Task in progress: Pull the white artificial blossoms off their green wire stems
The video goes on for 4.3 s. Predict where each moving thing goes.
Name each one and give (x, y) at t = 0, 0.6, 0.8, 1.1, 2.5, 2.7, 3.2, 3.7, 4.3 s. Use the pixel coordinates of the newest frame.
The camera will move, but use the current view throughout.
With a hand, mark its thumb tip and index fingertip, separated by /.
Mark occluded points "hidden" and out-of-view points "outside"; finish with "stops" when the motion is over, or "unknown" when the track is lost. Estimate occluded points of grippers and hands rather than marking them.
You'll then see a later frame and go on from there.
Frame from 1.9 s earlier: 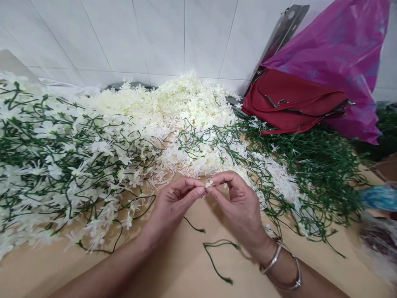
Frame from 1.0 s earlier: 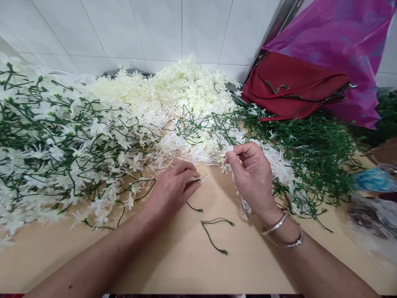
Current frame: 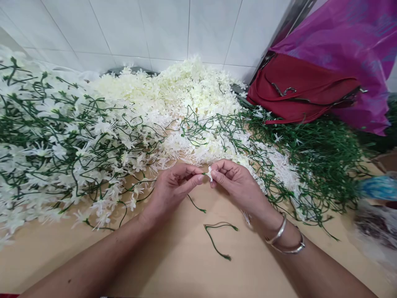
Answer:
green wire stem: (189, 196) (190, 201) (190, 201) (192, 201) (177, 209) stops
white artificial blossom: (210, 174) (205, 177) (205, 178) (206, 175) (205, 192) stops
left hand: (203, 177)/(203, 176) (203, 180)/(203, 182) (203, 180)/(203, 182) (205, 179)/(204, 179) (193, 177)/(191, 180) (190, 169)/(193, 165) (192, 165)/(196, 162) (201, 144)/(207, 137) (201, 154)/(195, 155)
right hand: (208, 170)/(210, 175) (204, 175)/(207, 180) (203, 174)/(206, 179) (204, 172)/(206, 177) (213, 174)/(212, 177) (212, 173)/(213, 178) (214, 169)/(210, 173) (218, 170)/(212, 175) (226, 166)/(223, 170)

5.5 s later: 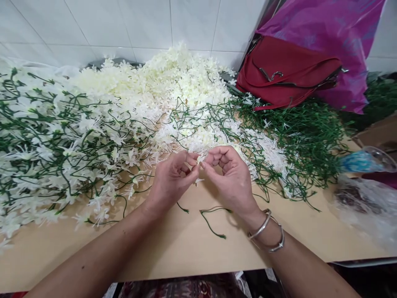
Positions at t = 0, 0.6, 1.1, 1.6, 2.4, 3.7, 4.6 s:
green wire stem: (178, 204) (178, 204) (178, 204) (178, 204) (177, 201) (184, 190) (187, 191)
white artificial blossom: (198, 181) (198, 181) (198, 181) (198, 181) (198, 181) (208, 208) (212, 198)
white artificial blossom: (199, 162) (201, 159) (200, 160) (204, 161) (220, 152) (205, 168) (200, 171)
left hand: (197, 166)/(195, 170) (194, 163)/(195, 170) (194, 164)/(196, 167) (198, 164)/(201, 168) (184, 208)/(188, 204) (200, 172)/(199, 172) (196, 171)/(195, 175)
right hand: (204, 163)/(209, 153) (204, 160)/(204, 160) (204, 161)/(198, 157) (207, 158)/(206, 161) (220, 149)/(225, 149) (204, 166)/(207, 167) (197, 168)/(202, 171)

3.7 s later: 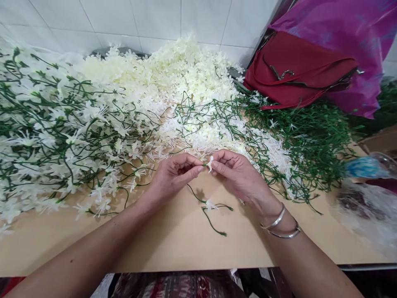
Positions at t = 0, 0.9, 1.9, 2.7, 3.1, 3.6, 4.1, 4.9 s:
white artificial blossom: (210, 204) (214, 195) (212, 197) (208, 199) hidden hidden hidden hidden
left hand: (205, 168)/(203, 168) (200, 167)/(198, 171) (200, 167)/(200, 170) (201, 163)/(197, 167) (164, 133)/(182, 137) (190, 162)/(192, 164) (189, 152)/(188, 154) (190, 149)/(187, 151)
right hand: (209, 162)/(211, 163) (202, 164)/(206, 168) (207, 163)/(206, 159) (205, 163)/(206, 164) (208, 161)/(207, 160) (206, 164)/(210, 165) (213, 157)/(211, 155) (213, 158)/(213, 160)

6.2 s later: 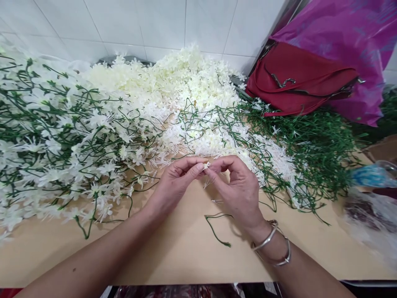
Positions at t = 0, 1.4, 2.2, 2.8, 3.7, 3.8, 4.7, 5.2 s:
green wire stem: (207, 219) (212, 221) (195, 193) (195, 195) (196, 195) (193, 193) (180, 203) (180, 203)
white artificial blossom: (206, 166) (226, 158) (215, 171) (210, 173) (211, 172) (207, 169) (211, 205) (211, 205)
left hand: (206, 165)/(208, 162) (229, 207)/(232, 213) (206, 171)/(209, 172) (206, 174)/(206, 179) (205, 171)/(204, 176) (202, 169)/(200, 174) (192, 164)/(196, 160) (195, 159)/(197, 161)
right hand: (209, 168)/(210, 168) (227, 156)/(227, 156) (214, 169)/(215, 169) (208, 172)/(212, 174) (208, 169)/(210, 169) (212, 167)/(213, 164) (223, 163)/(218, 167) (216, 167)/(214, 171)

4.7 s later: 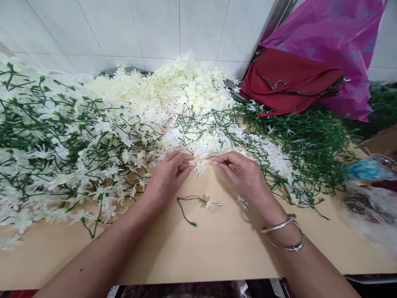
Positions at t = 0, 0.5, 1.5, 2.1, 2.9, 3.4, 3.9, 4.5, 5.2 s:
green wire stem: (179, 199) (179, 199) (179, 199) (182, 211) (191, 184) (190, 189) stops
white artificial blossom: (210, 204) (210, 204) (210, 204) (210, 204) (214, 189) (210, 197) (207, 199) (211, 193) (204, 194)
white artificial blossom: hidden (198, 160) (209, 164) (219, 159) (211, 169) (207, 172) (204, 173) stops
left hand: (191, 165)/(194, 161) (194, 160)/(196, 161) (205, 169)/(206, 166) (191, 231)/(197, 225) (202, 170)/(203, 169) (203, 173)/(203, 178) (203, 173)/(202, 179) (204, 170)/(206, 177) (200, 170)/(200, 176)
right hand: (221, 163)/(216, 166) (214, 166)/(212, 170) (211, 164)/(211, 165) (220, 158)/(224, 160) (210, 167)/(212, 169) (206, 170)/(209, 173) (202, 170)/(207, 176) stops

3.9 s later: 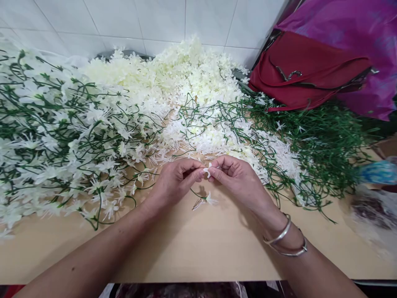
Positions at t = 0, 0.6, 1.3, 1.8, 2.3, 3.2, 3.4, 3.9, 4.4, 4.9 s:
green wire stem: (192, 190) (194, 189) (193, 188) (181, 149) hidden hidden hidden hidden hidden hidden
left hand: (206, 170)/(205, 177) (207, 167)/(209, 175) (203, 167)/(203, 173) (184, 134)/(184, 131) (153, 171)/(158, 172) (219, 214)/(223, 234) (219, 205)/(212, 223) (206, 155)/(206, 158) (198, 146)/(203, 144) (199, 147)/(206, 147)
right hand: (205, 168)/(210, 173) (209, 166)/(211, 168) (205, 166)/(210, 170) (204, 229)/(195, 220) (197, 192)/(190, 167) (185, 244)/(184, 237) (230, 216)/(230, 212) (220, 167)/(238, 138) (217, 143)/(227, 127) (239, 113)/(235, 105)

